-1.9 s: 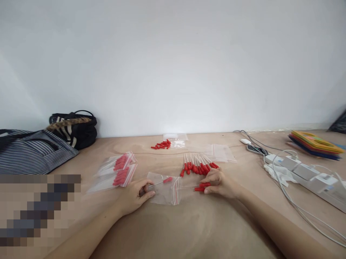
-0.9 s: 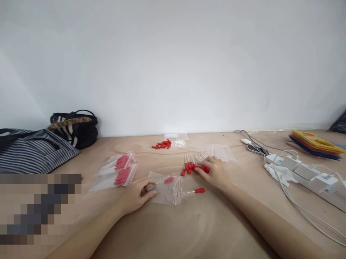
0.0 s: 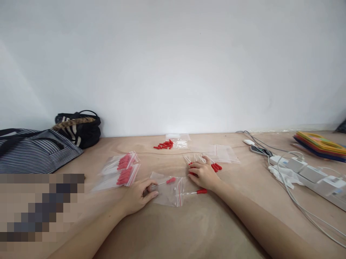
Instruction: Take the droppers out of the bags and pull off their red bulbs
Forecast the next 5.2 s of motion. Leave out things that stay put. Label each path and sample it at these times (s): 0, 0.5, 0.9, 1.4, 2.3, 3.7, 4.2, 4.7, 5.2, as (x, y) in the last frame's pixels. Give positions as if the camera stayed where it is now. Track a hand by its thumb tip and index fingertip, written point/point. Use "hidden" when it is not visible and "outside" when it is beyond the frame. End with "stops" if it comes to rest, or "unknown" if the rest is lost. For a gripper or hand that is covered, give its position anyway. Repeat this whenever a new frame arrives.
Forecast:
dropper with red bulb: (166, 182) (166, 182) (166, 182) (166, 182) (166, 182) (170, 185) (212, 159) stops
right hand: (190, 174)/(189, 176) (187, 174)/(186, 175) (185, 174)/(182, 176) (181, 172)/(181, 173) (187, 165)/(190, 168) (180, 184)/(181, 182) (221, 161)/(223, 163) (213, 164)/(215, 166) (216, 159)/(216, 160)

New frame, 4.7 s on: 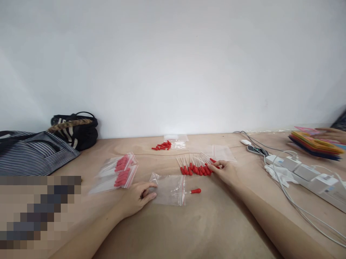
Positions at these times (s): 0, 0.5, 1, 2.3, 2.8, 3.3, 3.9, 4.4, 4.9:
clear zip bag: (168, 190) (168, 190) (168, 190) (167, 190) (173, 176) (219, 156) stops
clear zip bag: (112, 182) (112, 182) (112, 182) (112, 182) (112, 182) (112, 182) (111, 182) (144, 186) (151, 190)
dropper with red bulb: (190, 192) (190, 192) (190, 192) (189, 167) hidden hidden hidden hidden hidden
left hand: (155, 193)/(157, 189) (155, 193)/(157, 189) (155, 193)/(157, 189) (154, 194)/(158, 190) (154, 192)/(159, 184) (154, 193)/(159, 184) (131, 179)/(129, 177) (156, 190)/(154, 198) (170, 197)/(167, 204)
right hand: (211, 164)/(213, 167) (213, 159)/(214, 160) (214, 164)/(215, 167) (187, 172)/(196, 179) (188, 169)/(192, 173) (229, 158)/(233, 160) (197, 179)/(195, 175) (190, 189)/(191, 191) (176, 192)/(169, 190)

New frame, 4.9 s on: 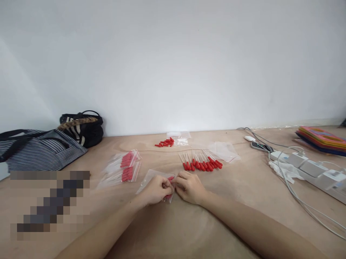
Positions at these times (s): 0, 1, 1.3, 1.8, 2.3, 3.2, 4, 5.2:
clear zip bag: (155, 184) (157, 184) (158, 184) (162, 182) (163, 181) (164, 179) (163, 179) (163, 185)
left hand: (173, 191)/(170, 198) (177, 191)/(171, 195) (170, 200)/(169, 202) (172, 195)/(172, 201) (172, 195)/(170, 198) (172, 193)/(170, 198) (165, 181)/(165, 188) (156, 190)/(160, 185)
right hand: (178, 187)/(172, 184) (179, 188)/(178, 190) (182, 185)/(178, 185) (182, 188)/(183, 191) (182, 190)/(180, 193) (180, 190)/(180, 193) (176, 193)/(180, 196) (176, 197)/(173, 183)

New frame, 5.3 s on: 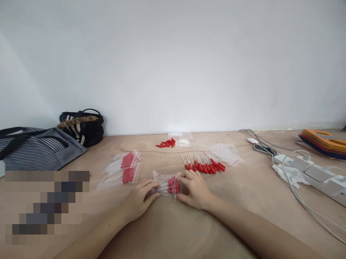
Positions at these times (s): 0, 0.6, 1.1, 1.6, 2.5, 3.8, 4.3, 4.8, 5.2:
clear zip bag: (165, 186) (166, 189) (166, 188) (167, 188) (165, 187) (168, 189) (170, 191) (170, 191) (168, 189)
bunch of red-bulb droppers: hidden (171, 192) (177, 191) (183, 189) (195, 163) hidden hidden hidden hidden
bunch of red-bulb droppers: hidden hidden hidden (166, 186) (166, 186) (170, 190) (177, 191) (184, 192) (199, 180)
left hand: (158, 192)/(161, 188) (157, 193)/(157, 194) (156, 194)/(155, 195) (155, 193)/(153, 195) (152, 192)/(151, 194) (156, 193)/(155, 195) (156, 192)/(155, 196) (155, 191)/(154, 195) (154, 190)/(153, 193)
right hand: (177, 197)/(175, 183) (178, 198)/(180, 190) (181, 195)/(183, 191) (184, 190)/(187, 189) (194, 161)/(199, 167) (177, 200)/(180, 192) (186, 197)/(188, 190) (190, 198)/(192, 193) (204, 181)/(209, 178)

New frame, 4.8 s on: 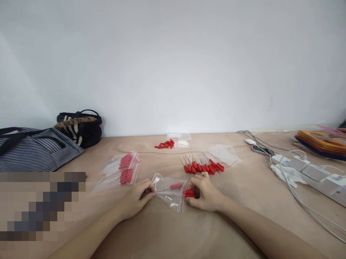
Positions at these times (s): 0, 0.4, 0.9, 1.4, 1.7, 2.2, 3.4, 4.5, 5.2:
clear zip bag: (169, 192) (167, 190) (167, 190) (167, 190) (168, 189) (169, 188) (163, 183) (168, 192) (222, 154)
bunch of red-bulb droppers: (183, 193) (198, 180) (209, 163) (209, 163) (209, 162) (210, 162) hidden hidden hidden
dropper with red bulb: (170, 188) (170, 188) (170, 188) (170, 188) (170, 188) (170, 188) (197, 164) hidden hidden
left hand: (154, 192)/(153, 197) (152, 191)/(151, 195) (152, 191)/(151, 194) (153, 191)/(153, 192) (153, 191)/(153, 192) (156, 189)/(158, 192) (149, 190)/(153, 187) (151, 189)/(155, 188) (137, 173)/(129, 165)
right hand: (189, 199)/(191, 194) (204, 181)/(208, 178) (209, 163)/(213, 165) (208, 164)/(208, 166) (207, 164)/(209, 165) (184, 189)/(182, 187) (201, 163)/(200, 164) (185, 183)/(174, 186) (238, 160)/(229, 152)

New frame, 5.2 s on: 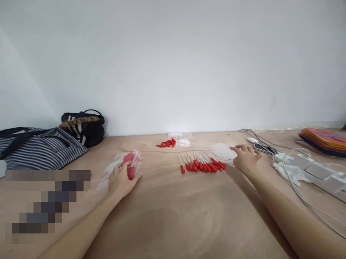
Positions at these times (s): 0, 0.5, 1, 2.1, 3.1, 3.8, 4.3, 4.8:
clear zip bag: (120, 176) (121, 173) (123, 173) (166, 189) (157, 192) (160, 194) stops
left hand: (139, 171)/(131, 163) (136, 161)/(132, 162) (139, 164)/(133, 159) (176, 200)/(174, 210) (181, 199)/(175, 200) (179, 200)/(175, 204) (180, 202)/(177, 204) (182, 198)/(173, 201)
right hand: (240, 158)/(231, 151) (198, 187)/(190, 187) (196, 190)/(189, 191) (188, 192)/(185, 185) (181, 193)/(179, 191) (184, 192)/(181, 195) (184, 194)/(182, 197) (185, 192)/(184, 196)

